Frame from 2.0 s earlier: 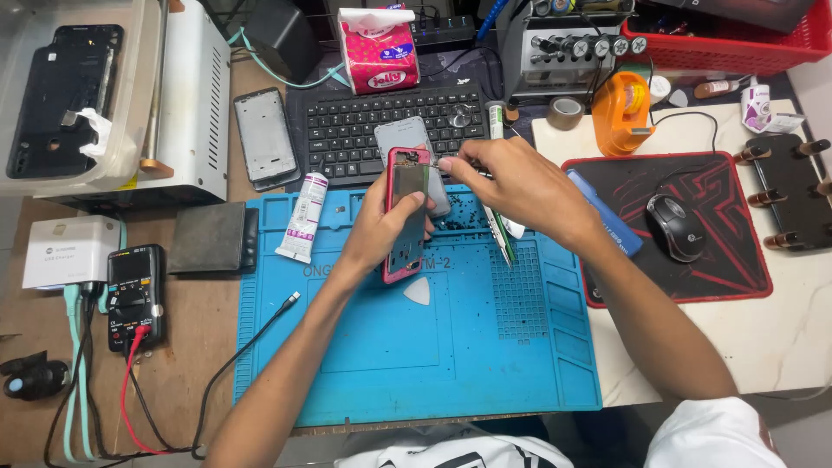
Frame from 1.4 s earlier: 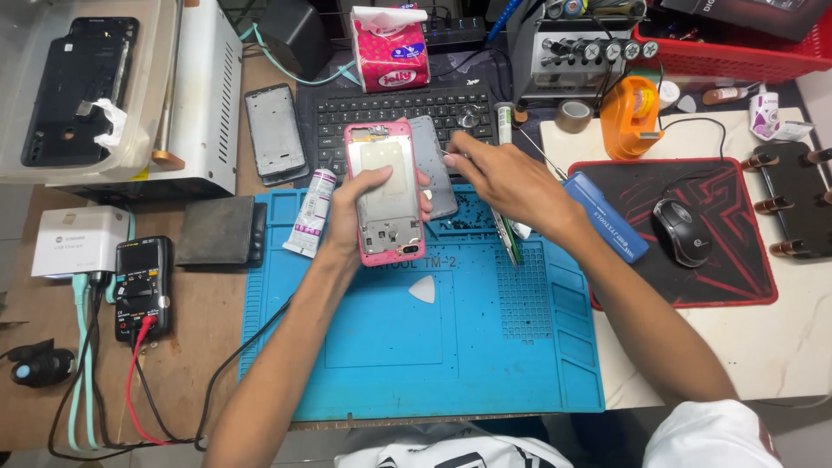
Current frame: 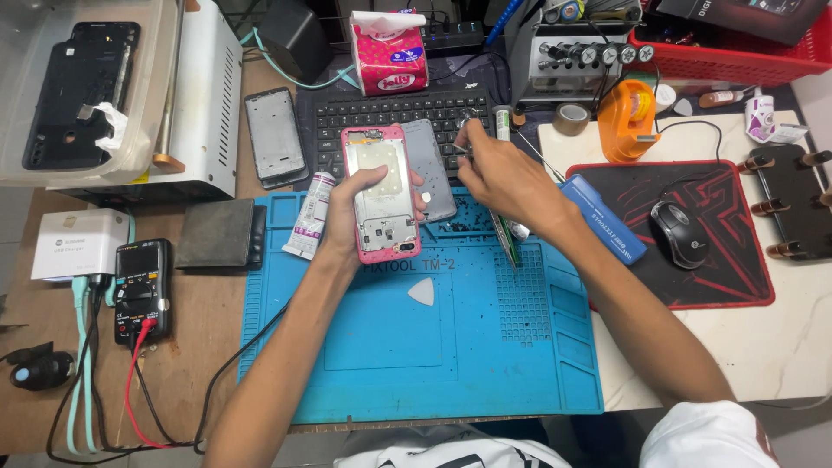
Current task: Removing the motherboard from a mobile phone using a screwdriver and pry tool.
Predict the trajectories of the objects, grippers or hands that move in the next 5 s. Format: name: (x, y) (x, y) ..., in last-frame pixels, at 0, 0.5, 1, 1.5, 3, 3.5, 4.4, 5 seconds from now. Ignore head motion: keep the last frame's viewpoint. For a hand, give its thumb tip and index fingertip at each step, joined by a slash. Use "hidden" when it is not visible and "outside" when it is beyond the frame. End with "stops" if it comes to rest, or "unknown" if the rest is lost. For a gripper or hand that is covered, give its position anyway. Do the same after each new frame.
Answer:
pink-framed mobile phone: (381, 194) (386, 195) (395, 202) (398, 205) (412, 220) (409, 215) (416, 182) (521, 112)
black and silver precision screwdriver: (464, 148) (469, 155) (459, 161) (455, 166) (461, 180) (462, 176) (467, 163) (585, 84)
left hand: (388, 169)/(422, 177) (404, 176)/(414, 168) (416, 183)/(419, 172) (419, 186)/(422, 177) (432, 200)/(440, 192) (422, 191)/(399, 146) (409, 164)/(408, 166) (415, 171)/(417, 154)
right hand: (466, 162)/(459, 144) (468, 170)/(451, 138) (447, 173)/(438, 155) (448, 176)/(434, 157) (457, 196)/(460, 165) (456, 182)/(455, 170) (429, 197)/(433, 185) (542, 106)/(549, 107)

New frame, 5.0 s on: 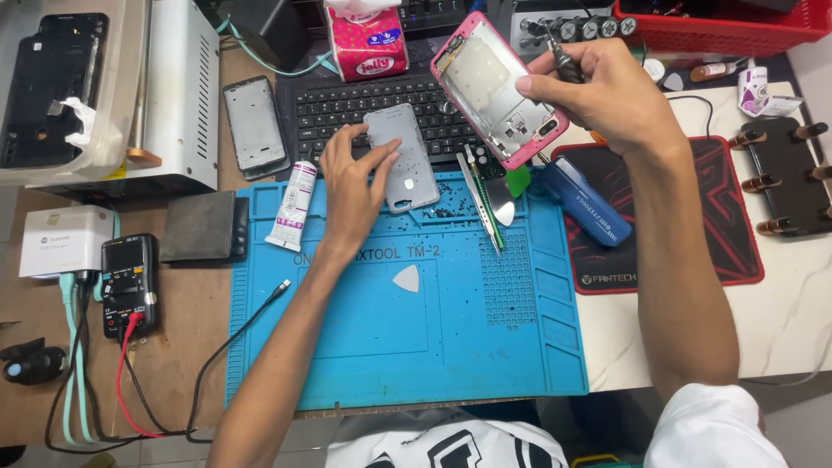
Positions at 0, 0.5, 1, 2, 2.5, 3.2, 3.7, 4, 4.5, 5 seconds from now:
pink-framed mobile phone: (498, 91) (413, 164) (402, 200) (403, 204) (406, 207) (410, 207) (411, 204) (409, 201) (394, 186) (390, 178)
black and silver precision screwdriver: (562, 58) (468, 140) (441, 149) (443, 157) (436, 161) (455, 165) (450, 163) stops
left hand: (395, 156)/(397, 139) (392, 160)/(401, 149) (396, 167)/(409, 142) (398, 183)/(411, 165) (401, 187)/(397, 157) (405, 189)/(401, 159) (404, 185)/(406, 160) (405, 184)/(413, 171) (390, 164)/(386, 137) (383, 152)/(387, 153)
right hand: (518, 84)/(526, 85) (434, 159)/(438, 154) (435, 161)/(428, 138) (427, 164)/(418, 151) (430, 141)/(441, 182) (438, 165)/(446, 168) (430, 170)/(440, 162) (423, 176)/(435, 159) (441, 174)/(438, 150) (438, 176)/(445, 156)

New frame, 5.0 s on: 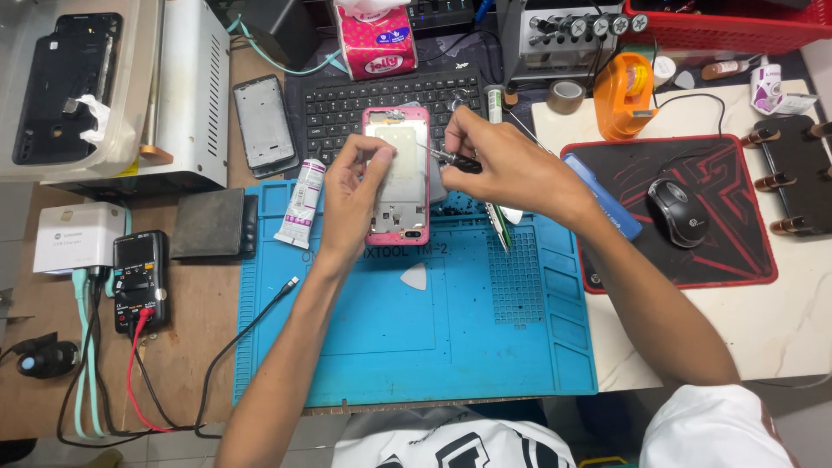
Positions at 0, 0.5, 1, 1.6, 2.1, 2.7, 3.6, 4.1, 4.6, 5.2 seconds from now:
pink-framed mobile phone: (397, 175) (448, 130) (511, 106) (434, 143) (404, 140) (384, 130) (386, 137) (375, 147) (407, 161) (433, 169)
black and silver precision screwdriver: (454, 159) (498, 113) (560, 82) (493, 111) (472, 125) (470, 163) (471, 215) (470, 207) stops
green plastic pry card: hidden (528, 178) (528, 178) (528, 178) (528, 178) (528, 178) (528, 178) (528, 178) (528, 178) (519, 160)
left hand: (390, 149)/(394, 151) (423, 134)/(424, 142) (394, 164)/(402, 152) (426, 152)/(436, 136) (396, 149)/(404, 127) (372, 137)/(382, 118) (370, 141)/(386, 126) (327, 120)/(385, 115) (391, 144)/(431, 138) (445, 190)/(431, 145)
right hand: (444, 173)/(452, 153) (461, 138)/(479, 128) (520, 106)/(546, 105) (459, 134)/(465, 137) (472, 134)/(461, 121) (464, 176)/(464, 129) (458, 202)/(461, 161) (485, 151)/(471, 135) (534, 154)/(530, 152) (525, 154)/(530, 155)

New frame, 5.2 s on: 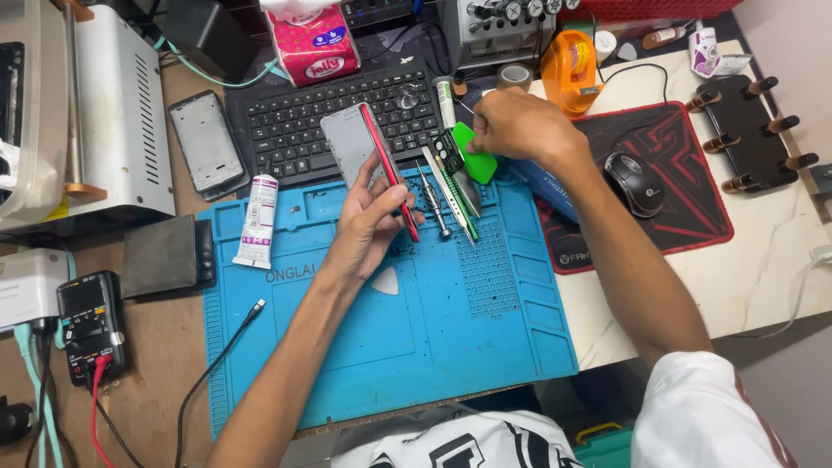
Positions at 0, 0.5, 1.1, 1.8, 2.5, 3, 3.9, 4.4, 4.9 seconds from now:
pink-framed mobile phone: (389, 173) (334, 150) (301, 140) (277, 154) (286, 167) (286, 185) (348, 177) (339, 173) (341, 175)
green plastic pry card: (473, 153) (359, 150) (277, 137) (277, 170) (291, 177) (283, 201) (290, 151) (324, 148) (325, 139)
left hand: (403, 194)/(384, 147) (353, 166)/(318, 134) (313, 153)/(295, 136) (309, 135)/(254, 131) (317, 143)/(245, 161) (313, 151)/(236, 161) (347, 155)/(304, 159) (384, 180)/(320, 161) (392, 180)/(311, 150)
right hand: (480, 145)/(486, 146) (406, 148)/(419, 132) (361, 147)/(367, 131) (360, 170)/(366, 170) (370, 177)/(368, 173) (358, 189)/(363, 184) (377, 148)/(386, 159) (379, 152)/(385, 155) (384, 140)/(388, 139)

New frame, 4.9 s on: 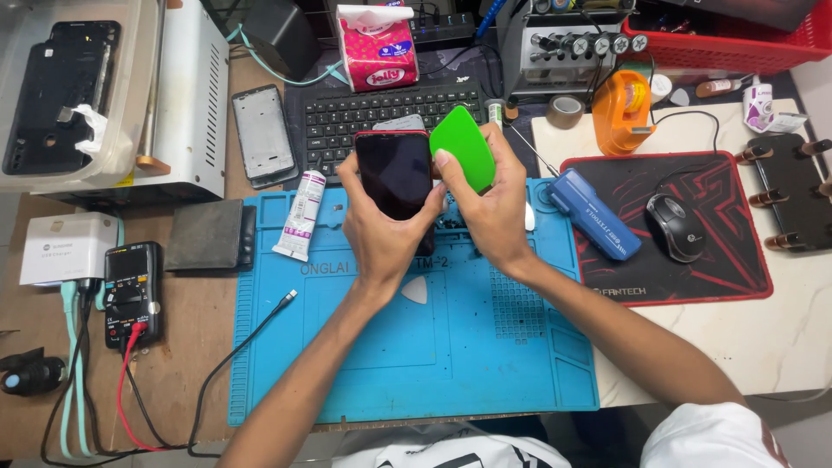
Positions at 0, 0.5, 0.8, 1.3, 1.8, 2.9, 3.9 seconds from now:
pink-framed mobile phone: (395, 181) (381, 181) (383, 182) (384, 180) (390, 186) (404, 192) (405, 139)
green plastic pry card: (463, 149) (449, 165) (453, 169) (455, 166) (456, 166) (450, 146) (471, 106)
left hand: (443, 191)/(370, 153) (414, 190)/(350, 145) (419, 190)/(349, 141) (420, 184)/(355, 142) (425, 189)/(362, 150) (445, 221)/(404, 123) (315, 147)/(346, 135)
right hand: (443, 153)/(448, 152) (429, 167)/(433, 170) (429, 164)/(437, 171) (437, 162)/(444, 176) (438, 163)/(443, 174) (424, 178)/(414, 161) (449, 126)/(441, 110)

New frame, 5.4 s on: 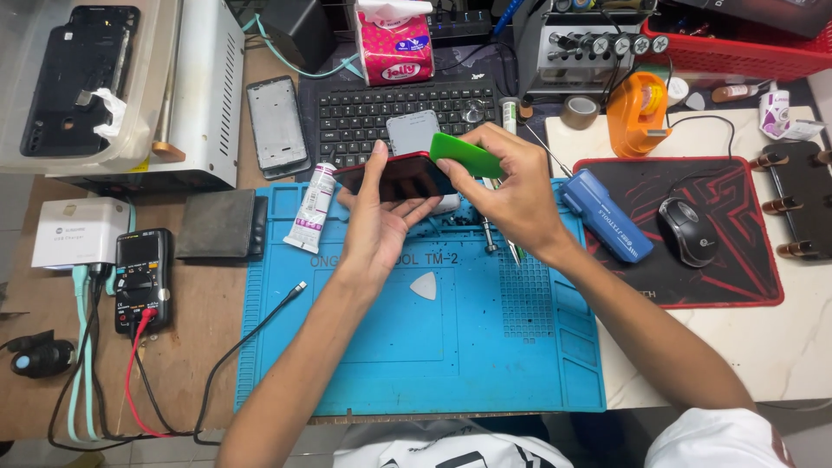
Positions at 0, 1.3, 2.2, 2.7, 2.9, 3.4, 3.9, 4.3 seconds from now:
pink-framed mobile phone: (394, 178) (392, 178) (387, 157) (393, 157) (392, 146) (381, 137) (381, 157) (380, 164)
green plastic pry card: (467, 155) (456, 168) (507, 120) (513, 115) (515, 109) (501, 123) (498, 128) (495, 130)
left hand: (380, 144)/(358, 168) (385, 148)/(347, 184) (391, 160)/(307, 147) (392, 162)/(318, 146) (392, 152)/(315, 118) (396, 150)/(352, 111) (421, 156)/(394, 102) (420, 164)/(385, 106)
right hand: (441, 160)/(445, 155) (449, 165)/(445, 157) (478, 127)/(481, 124) (481, 125)/(492, 119) (484, 122)/(493, 114) (474, 127)/(475, 116) (469, 132)/(469, 122) (471, 133)/(474, 131)

